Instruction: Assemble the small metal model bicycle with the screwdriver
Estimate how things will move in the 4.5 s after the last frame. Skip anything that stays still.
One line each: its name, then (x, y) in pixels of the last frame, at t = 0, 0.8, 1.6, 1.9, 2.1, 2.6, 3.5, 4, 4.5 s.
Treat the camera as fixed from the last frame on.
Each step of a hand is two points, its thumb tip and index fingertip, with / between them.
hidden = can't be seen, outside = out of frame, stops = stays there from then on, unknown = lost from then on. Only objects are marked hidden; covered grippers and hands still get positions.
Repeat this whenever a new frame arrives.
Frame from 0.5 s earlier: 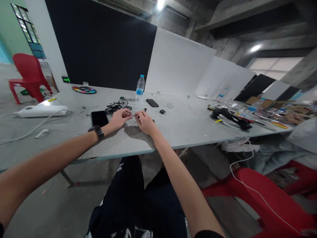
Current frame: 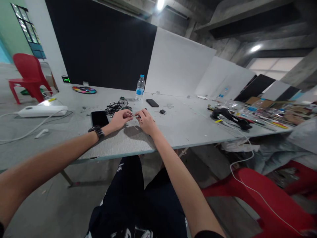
left hand: (135, 118)/(131, 117) (135, 118)/(131, 117) (135, 118)/(131, 117) (136, 118)/(131, 116) (134, 118)/(131, 116) (134, 118)/(131, 116) (128, 118)/(132, 119) stops

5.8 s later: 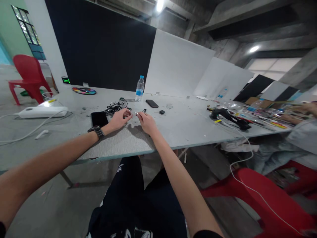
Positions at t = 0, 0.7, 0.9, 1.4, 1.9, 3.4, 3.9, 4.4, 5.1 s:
left hand: (132, 116)/(131, 115) (134, 116)/(133, 115) (134, 116)/(132, 115) (134, 117)/(132, 117) (135, 118)/(132, 118) (135, 121)/(133, 122) stops
right hand: (138, 114)/(136, 116) (136, 117)/(137, 120) (137, 118)/(136, 120) (137, 116)/(135, 118) (137, 117)/(136, 121) stops

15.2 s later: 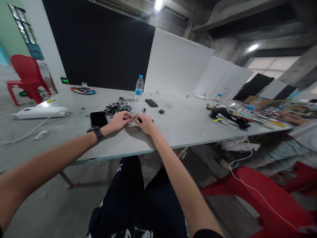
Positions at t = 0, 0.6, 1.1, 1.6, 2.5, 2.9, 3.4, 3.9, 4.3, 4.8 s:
right hand: (134, 119)/(132, 120) (135, 120)/(133, 120) (137, 120)/(133, 118) (137, 119)/(134, 117) (137, 119)/(136, 117) (136, 119)/(135, 118) (135, 117)/(137, 122) (135, 118)/(137, 120) (134, 118)/(138, 121) (136, 115)/(140, 119)

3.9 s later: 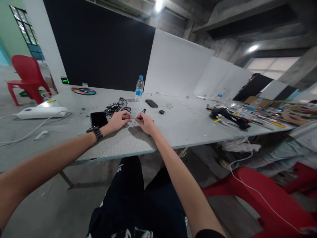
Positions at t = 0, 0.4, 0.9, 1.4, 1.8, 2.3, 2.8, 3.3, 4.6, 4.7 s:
small silver and black metal bicycle part: (133, 118) (134, 118) (136, 116) (144, 120) (161, 122) (149, 120) (148, 119) (145, 114) (164, 130) (164, 129)
left hand: (135, 120)/(129, 119) (131, 120)/(130, 119) (132, 116)/(132, 117) (137, 119)/(140, 119) (135, 120)/(136, 118) (136, 120)/(137, 120) (136, 121)/(137, 121) (136, 119)/(138, 117) (126, 109)/(120, 109) (125, 111)/(117, 110)
right hand: (135, 119)/(137, 121) (135, 118)/(138, 121) (136, 115)/(140, 119) (145, 118)/(148, 125) (164, 121)/(161, 119) (150, 119)/(150, 119) (151, 118)/(148, 119) (143, 115)/(141, 114) (163, 132)/(163, 134) (163, 130)/(163, 131)

